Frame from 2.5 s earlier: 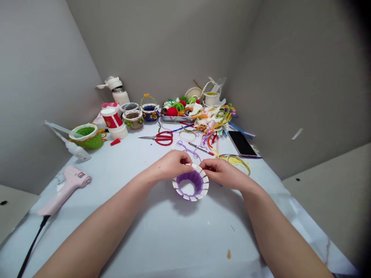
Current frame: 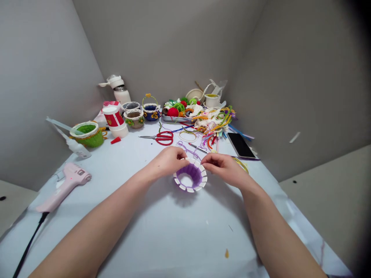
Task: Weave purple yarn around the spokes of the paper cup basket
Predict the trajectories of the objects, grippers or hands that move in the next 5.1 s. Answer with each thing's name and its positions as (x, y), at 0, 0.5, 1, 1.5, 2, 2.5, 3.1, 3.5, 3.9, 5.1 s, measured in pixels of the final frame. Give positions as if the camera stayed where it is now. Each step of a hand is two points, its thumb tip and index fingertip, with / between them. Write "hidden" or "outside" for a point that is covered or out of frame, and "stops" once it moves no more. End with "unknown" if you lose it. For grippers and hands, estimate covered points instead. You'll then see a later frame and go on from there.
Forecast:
left hand: (189, 162)/(186, 164) (195, 165)/(191, 167) (191, 162)/(188, 163) (193, 164)/(189, 163) (194, 163)/(192, 160) (194, 165)/(191, 168) (193, 163)/(190, 167) (195, 161)/(191, 159) (194, 165)/(193, 164) (196, 166)/(194, 168)
right hand: (204, 165)/(202, 167) (200, 160)/(201, 163) (203, 163)/(203, 167) (197, 166)/(196, 169) (196, 165)/(195, 168) (203, 161)/(202, 163) (205, 167)/(204, 171) (199, 170)/(196, 174) (200, 168)/(197, 171) (200, 171)/(197, 175)

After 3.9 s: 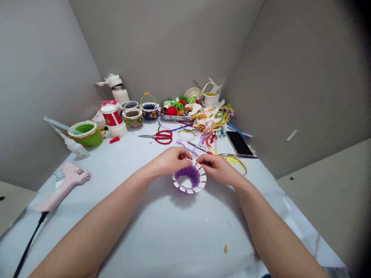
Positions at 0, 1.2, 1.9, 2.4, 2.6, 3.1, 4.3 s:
right hand: (198, 166)/(195, 169) (198, 169)/(196, 173) (204, 166)/(203, 169) (202, 167)/(204, 170) (204, 167)/(206, 170) (204, 160)/(202, 161) (200, 165)/(197, 168)

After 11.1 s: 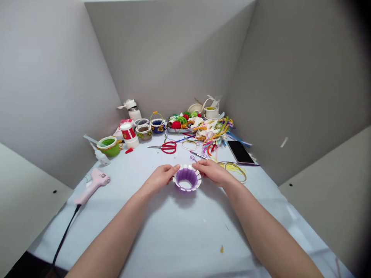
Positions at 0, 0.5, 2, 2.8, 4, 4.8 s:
purple woven paper cup basket: (187, 178) (187, 177) (186, 180) (185, 179) (182, 178) (165, 166)
left hand: (181, 165)/(175, 176) (178, 166)/(174, 175) (187, 197)/(185, 168) (181, 201)/(171, 164) (189, 191)/(185, 171) (166, 173)/(165, 162)
right hand: (191, 166)/(198, 173) (193, 164)/(197, 171) (184, 194)/(182, 165) (186, 154)/(181, 148) (184, 158)/(182, 147) (184, 166)/(181, 167)

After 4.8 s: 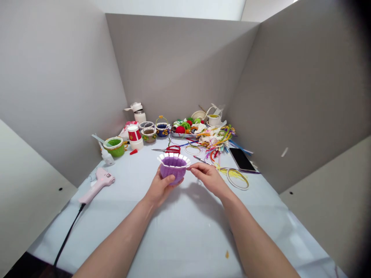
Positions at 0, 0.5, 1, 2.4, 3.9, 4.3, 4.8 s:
purple woven paper cup basket: (173, 168) (173, 168) (179, 175) (180, 186) (179, 192) stops
purple yarn strand: (195, 166) (192, 171) (199, 168) (203, 167) (198, 180) (197, 183) (198, 184)
left hand: (175, 174)/(173, 164) (165, 172)/(172, 155) (170, 178)/(178, 159) (178, 183)/(190, 181) (181, 193)/(189, 184) stops
right hand: (191, 169)/(188, 170) (191, 171)/(187, 172) (190, 173)/(188, 177) (194, 179)/(190, 180) (192, 203)/(189, 209) (188, 212)/(187, 216) (191, 212)/(182, 208)

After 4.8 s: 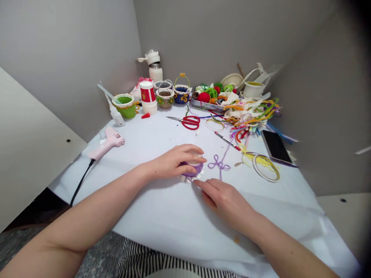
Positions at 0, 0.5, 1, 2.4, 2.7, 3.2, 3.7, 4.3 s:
right hand: (205, 192)/(195, 185) (204, 194)/(194, 185) (211, 183)/(204, 178) (205, 186)/(200, 187) (208, 184)/(203, 185) (210, 182)/(203, 183) (207, 171)/(203, 173) (209, 180)/(201, 179)

